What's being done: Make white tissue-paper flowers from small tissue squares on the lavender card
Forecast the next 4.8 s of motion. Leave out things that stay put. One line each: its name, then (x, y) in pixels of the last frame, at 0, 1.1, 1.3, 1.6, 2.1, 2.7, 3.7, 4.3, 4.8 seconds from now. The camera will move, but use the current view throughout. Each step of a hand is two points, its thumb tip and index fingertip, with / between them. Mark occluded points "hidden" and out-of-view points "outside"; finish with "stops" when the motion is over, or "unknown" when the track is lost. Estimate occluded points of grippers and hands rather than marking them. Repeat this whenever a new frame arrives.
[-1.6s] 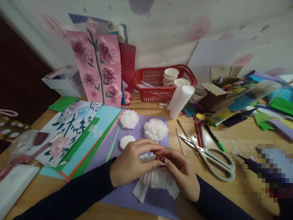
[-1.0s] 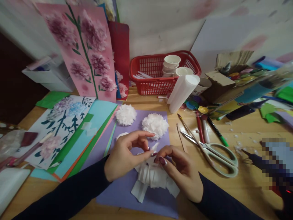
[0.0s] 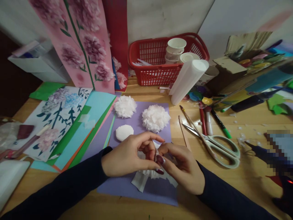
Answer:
left hand: (161, 168)/(164, 144) (153, 147)/(157, 129) (154, 148)/(158, 130) (153, 148)/(158, 130) (153, 147)/(158, 131) (153, 147)/(160, 130) (151, 147)/(153, 123) (152, 147)/(151, 121) (152, 144)/(148, 118)
right hand: (159, 158)/(159, 166) (162, 150)/(157, 155) (163, 150)/(156, 155) (162, 150)/(155, 153) (161, 151)/(154, 154) (161, 150)/(152, 152) stops

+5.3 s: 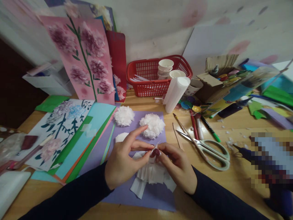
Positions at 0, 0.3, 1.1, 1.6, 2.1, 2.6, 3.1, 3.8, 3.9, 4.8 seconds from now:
thin white tissue square: (155, 148) (155, 148) (155, 149) (152, 149) (151, 152) (148, 144) (150, 148) (155, 156) (157, 161) (145, 159)
left hand: (149, 152)/(147, 127) (149, 151)/(148, 127) (149, 151)/(148, 129) (146, 150)/(146, 131) (146, 148)/(143, 132) (142, 137)/(140, 126) (145, 141)/(146, 143) (151, 150)/(148, 153) (153, 155)/(151, 156) (135, 160)/(136, 159)
right hand: (157, 152)/(152, 157) (156, 152)/(152, 155) (157, 153)/(152, 157) (156, 154)/(150, 156) (157, 152)/(153, 158) (158, 152)/(156, 159) (159, 151)/(157, 159) (157, 153)/(157, 160) (156, 154)/(156, 162) unknown

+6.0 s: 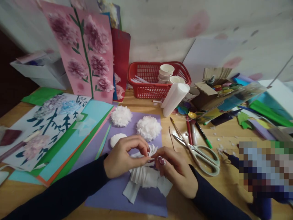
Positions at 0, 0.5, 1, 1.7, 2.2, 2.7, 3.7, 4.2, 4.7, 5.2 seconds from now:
thin white tissue square: (152, 151) (158, 152) (156, 154) (155, 156) (157, 154) (157, 155) (157, 156) (155, 156) (156, 157) (152, 153)
left hand: (150, 157)/(145, 159) (152, 160)/(148, 156) (148, 153)/(145, 136) (149, 153)/(145, 135) (152, 157)/(147, 135) (152, 157)/(147, 133) (153, 160)/(150, 135) (149, 154)/(146, 140) (152, 156)/(150, 144) (146, 145)/(145, 140)
right hand: (158, 158)/(154, 163) (159, 155)/(158, 167) (161, 155)/(162, 166) (159, 157)/(160, 169) (159, 156)/(153, 165) (160, 156)/(155, 167) (159, 157)/(159, 169) (159, 159)/(154, 169) (158, 158)/(159, 169) (160, 159)/(161, 169)

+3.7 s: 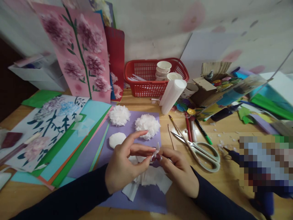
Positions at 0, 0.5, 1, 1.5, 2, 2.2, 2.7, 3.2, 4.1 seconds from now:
thin white tissue square: (155, 153) (153, 154) (154, 155) (149, 151) (152, 154) (153, 154) (152, 154) (152, 152) (151, 160)
left hand: (151, 158)/(147, 133) (146, 152)/(143, 138) (149, 154)/(147, 142) (143, 143)/(142, 138) (143, 151)/(156, 150) (149, 157)/(158, 151) (149, 151)/(147, 152) (150, 152)/(142, 149) (155, 163)/(145, 165)
right hand: (157, 155)/(157, 167) (157, 156)/(152, 167) (155, 156)/(156, 167) (157, 156)/(159, 167) (158, 154)/(155, 164) (157, 155)/(151, 162) (157, 155)/(155, 165) (158, 151)/(157, 160) (156, 162)/(155, 171)

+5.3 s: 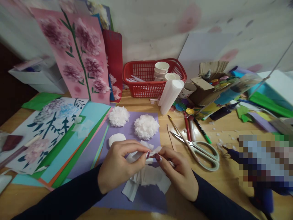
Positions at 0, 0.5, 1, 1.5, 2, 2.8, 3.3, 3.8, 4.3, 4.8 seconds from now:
thin white tissue square: (152, 155) (152, 155) (151, 156) (149, 156) (148, 155) (147, 161) (111, 142) (82, 126) stops
folded white tissue square: (171, 164) (171, 163) (170, 163) (168, 161) (169, 161) (168, 161) (167, 161) (172, 155) (153, 153) (154, 152)
left hand: (144, 154)/(152, 155) (146, 154)/(153, 156) (146, 156)/(154, 157) (143, 152)/(148, 154) (141, 148)/(143, 148) (140, 159)/(142, 155) unknown
right hand: (157, 155)/(155, 164) (157, 155)/(154, 163) (156, 154)/(156, 162) (155, 157)/(152, 160) (158, 154)/(156, 161) (156, 159)/(153, 164) (160, 146)/(155, 152) (167, 139)/(161, 148) (155, 153)/(152, 137) (155, 155)/(160, 133)

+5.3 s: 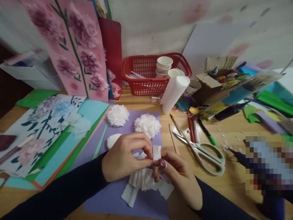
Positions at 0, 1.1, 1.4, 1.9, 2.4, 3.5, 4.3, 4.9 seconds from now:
folded white tissue square: (157, 153) (160, 153) (163, 151) (163, 152) (160, 150) (155, 161) (154, 159) (154, 157)
left hand: (156, 159)/(151, 163) (155, 158)/(152, 160) (152, 152)/(159, 153) (152, 153)/(159, 155) (153, 154)/(159, 146) (157, 162)/(146, 164) (152, 156)/(150, 159) (155, 163)/(156, 149)
right hand: (160, 159)/(155, 166) (161, 156)/(158, 173) (163, 155)/(158, 162) (158, 156)/(160, 163) (163, 153)/(161, 160) (155, 167)/(164, 168) (160, 157)/(161, 162) (159, 158)/(156, 162)

